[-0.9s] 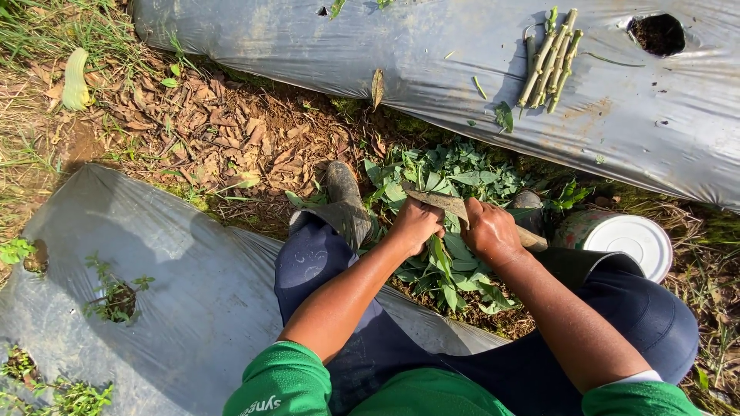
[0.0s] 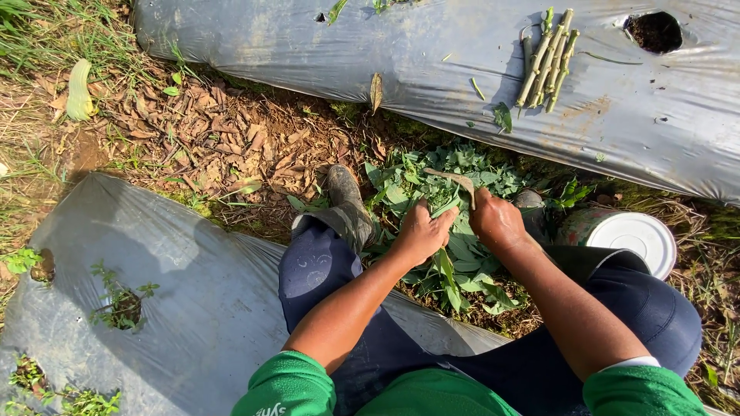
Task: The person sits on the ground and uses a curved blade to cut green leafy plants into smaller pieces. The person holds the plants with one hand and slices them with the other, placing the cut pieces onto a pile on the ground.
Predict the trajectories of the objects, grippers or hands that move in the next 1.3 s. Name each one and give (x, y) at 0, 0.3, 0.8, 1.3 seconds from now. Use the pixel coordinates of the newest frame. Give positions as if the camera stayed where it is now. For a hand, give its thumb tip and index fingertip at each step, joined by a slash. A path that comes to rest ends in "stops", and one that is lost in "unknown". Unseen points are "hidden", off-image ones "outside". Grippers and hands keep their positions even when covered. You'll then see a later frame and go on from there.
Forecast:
curved sickle with wooden handle: (468, 187) (495, 189) (471, 195) (472, 194)
green leafy plant stem: (438, 215) (427, 203) (428, 200) (433, 208)
left hand: (454, 211)/(447, 218) (444, 200)/(431, 205) (439, 220)/(433, 190) (445, 224)/(437, 225)
right hand: (472, 205)/(481, 208) (467, 185)/(475, 202) (438, 221)/(458, 219) (447, 217)/(459, 219)

